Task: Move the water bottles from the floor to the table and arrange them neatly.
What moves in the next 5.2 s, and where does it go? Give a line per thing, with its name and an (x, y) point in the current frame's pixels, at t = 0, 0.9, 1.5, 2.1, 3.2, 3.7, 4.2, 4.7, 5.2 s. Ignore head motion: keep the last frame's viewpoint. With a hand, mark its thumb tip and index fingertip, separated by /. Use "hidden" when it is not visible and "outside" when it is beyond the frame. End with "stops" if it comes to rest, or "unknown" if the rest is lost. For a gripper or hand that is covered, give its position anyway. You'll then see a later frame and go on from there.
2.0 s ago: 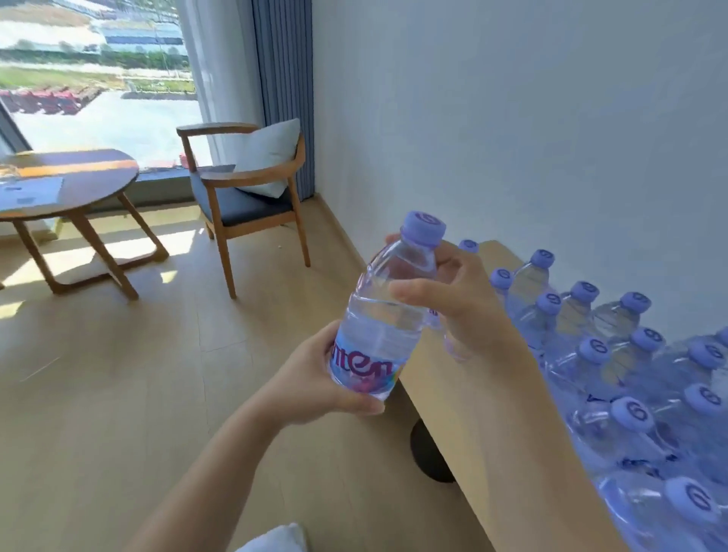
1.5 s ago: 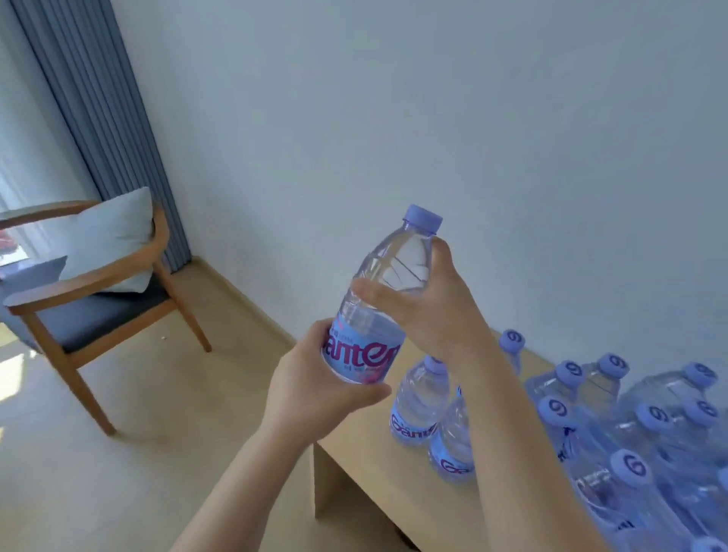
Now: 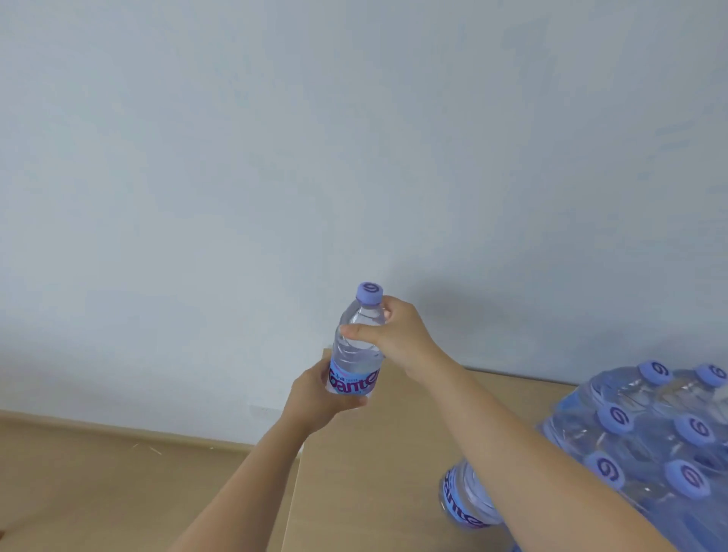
clear water bottle with purple cap: (358, 344) (348, 329) (355, 323) stops
clear water bottle with purple cap: outside outside outside outside (397, 484) (346, 392) (345, 372) (356, 377) (356, 377)
clear water bottle with purple cap: (471, 495) (471, 495) (471, 495) (471, 495) (471, 495) (471, 495) (471, 495) (471, 495) (492, 495)
left hand: (367, 400)/(355, 366) (354, 374)/(343, 353) outside/(411, 507) outside/(427, 546) outside/(380, 502) (361, 436)/(341, 408) (348, 417)/(338, 394) (390, 490)/(352, 438) (446, 545)/(415, 456)
right hand: (340, 327)/(355, 312) (331, 326)/(359, 310) outside/(431, 526) outside (380, 484)/(387, 428) (328, 393)/(349, 357) (329, 377)/(350, 346) (398, 426)/(421, 392) (514, 469)/(521, 477)

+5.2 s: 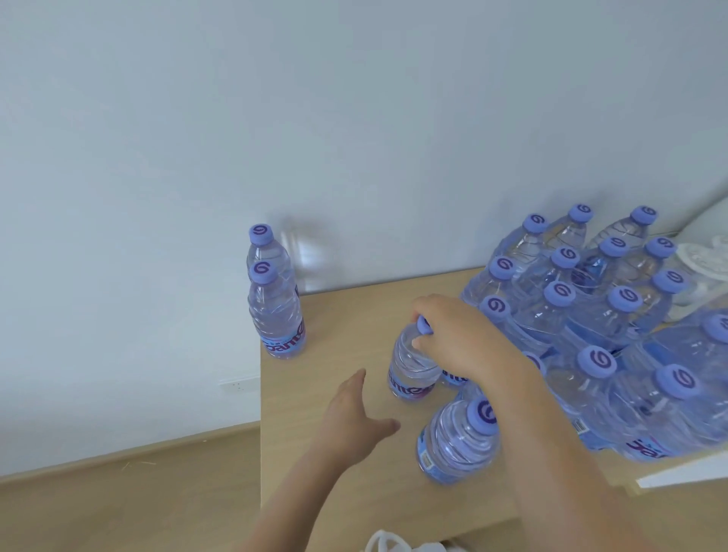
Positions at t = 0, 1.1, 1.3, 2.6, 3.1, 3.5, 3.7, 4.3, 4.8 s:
clear water bottle with purple cap: (416, 360) (317, 357) (292, 371) (276, 351) stops
clear water bottle with purple cap: (457, 438) (457, 438) (457, 438) (457, 438) (457, 442) (409, 400) (387, 374) (328, 399) (290, 432)
left hand: (397, 416)/(360, 361) (345, 432)/(323, 392) (328, 426)/(299, 394) (325, 427)/(263, 408) (436, 496)/(407, 414) (433, 467)/(389, 401) (412, 484)/(407, 424) (356, 488)/(341, 423) (323, 480)/(297, 443)
right hand: (428, 332)/(429, 334) (297, 365)/(311, 317) (279, 396)/(282, 335) (308, 375)/(321, 328) (454, 464)/(442, 403) (399, 382)/(428, 367) (369, 352)/(373, 319) (288, 358)/(307, 325) (247, 443)/(282, 394)

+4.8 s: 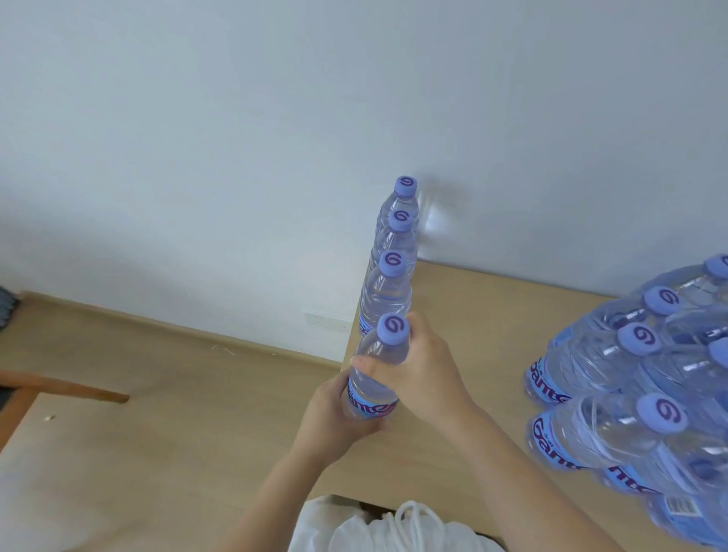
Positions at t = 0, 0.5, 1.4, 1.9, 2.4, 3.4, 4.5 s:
clear water bottle with purple cap: (379, 368) (371, 343) stops
clear water bottle with purple cap: (599, 430) (599, 430) (599, 430) (605, 433) (525, 394) (370, 418) (367, 409)
left hand: (389, 422)/(375, 381) (380, 394)/(366, 354) (462, 472)/(418, 402) (544, 513)/(513, 422) (483, 482)/(479, 415) (379, 479)/(370, 422) (388, 482)/(347, 423)
right hand: (349, 358)/(385, 332) (342, 335)/(383, 309) (450, 340)/(472, 314) (600, 403)/(654, 389) (569, 348)/(590, 358) (363, 449)/(370, 393) (359, 445)/(362, 371)

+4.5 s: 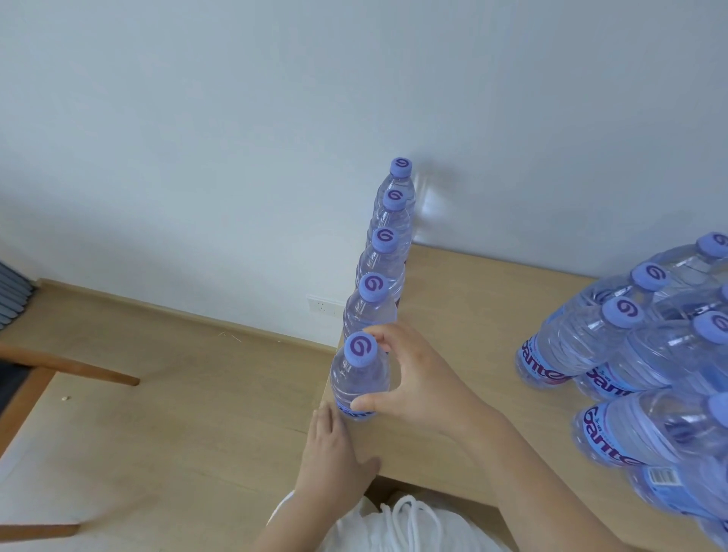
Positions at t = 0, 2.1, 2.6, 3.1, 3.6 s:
clear water bottle with purple cap: (576, 344) (450, 202) (448, 196) (455, 200) (474, 193)
left hand: (380, 449)/(343, 395) (441, 260)/(416, 246) (438, 254)/(421, 256) (441, 265)/(425, 256) (511, 330)/(487, 306)
right hand: (349, 406)/(354, 339) (430, 208)/(441, 185) (433, 205)/(442, 183) (427, 211)/(445, 186) (542, 235)/(556, 218)

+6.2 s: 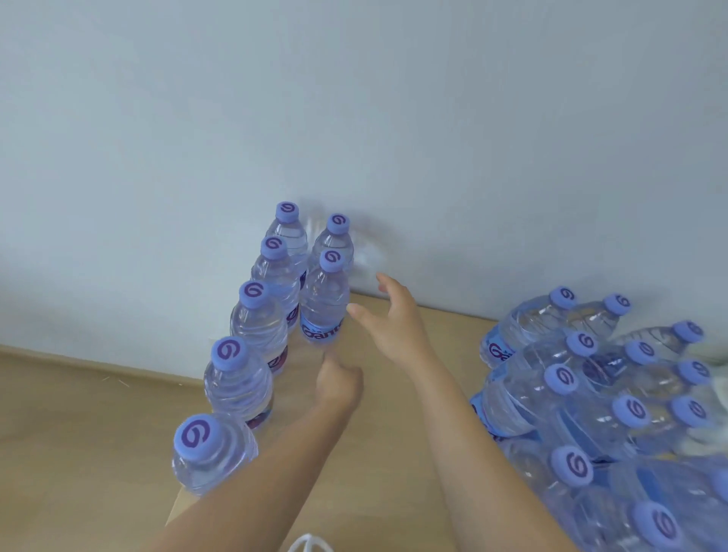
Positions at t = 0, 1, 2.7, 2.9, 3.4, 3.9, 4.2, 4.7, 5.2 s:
clear water bottle with purple cap: (520, 401) (452, 381) (314, 341) stops
clear water bottle with purple cap: (537, 470) (537, 470) (537, 470) (537, 470) (524, 490) (400, 418) (326, 417) (290, 406) (294, 408)
left hand: (351, 372)/(329, 342) (435, 442)/(421, 381) (342, 416)/(338, 391) (413, 473)/(403, 416) (441, 514)/(427, 433) (394, 493)/(361, 438) (340, 465)/(307, 438) (317, 464)/(281, 409) (336, 463)/(290, 422)
right hand: (348, 305)/(375, 273) (476, 338)/(493, 308) (317, 353)/(359, 315) (428, 379)/(450, 357) (533, 434)/(560, 435) (394, 360)/(442, 350) (303, 386)/(339, 368) (265, 376)/(319, 367) (291, 394)/(341, 354)

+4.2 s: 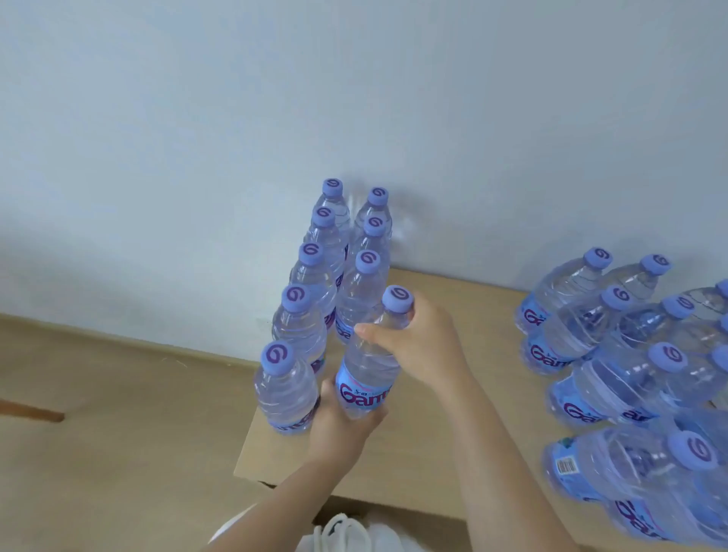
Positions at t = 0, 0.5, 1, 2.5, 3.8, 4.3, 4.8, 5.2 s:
clear water bottle with purple cap: (373, 354) (345, 341) (350, 338) stops
clear water bottle with purple cap: (626, 464) (626, 464) (626, 464) (494, 456) (350, 398) (341, 402) stops
left hand: (385, 406)/(355, 382) (363, 407)/(329, 362) (380, 407)/(336, 374) outside (368, 474)/(341, 414) (350, 479)/(332, 413) (442, 512)/(426, 447) (529, 453)/(503, 399)
right hand: (353, 324)/(383, 311) (319, 321)/(364, 315) (343, 333)/(383, 306) (521, 398)/(511, 354) (324, 404)/(359, 357) (315, 403)/(350, 358) (372, 402)/(406, 355) (625, 378)/(680, 365)

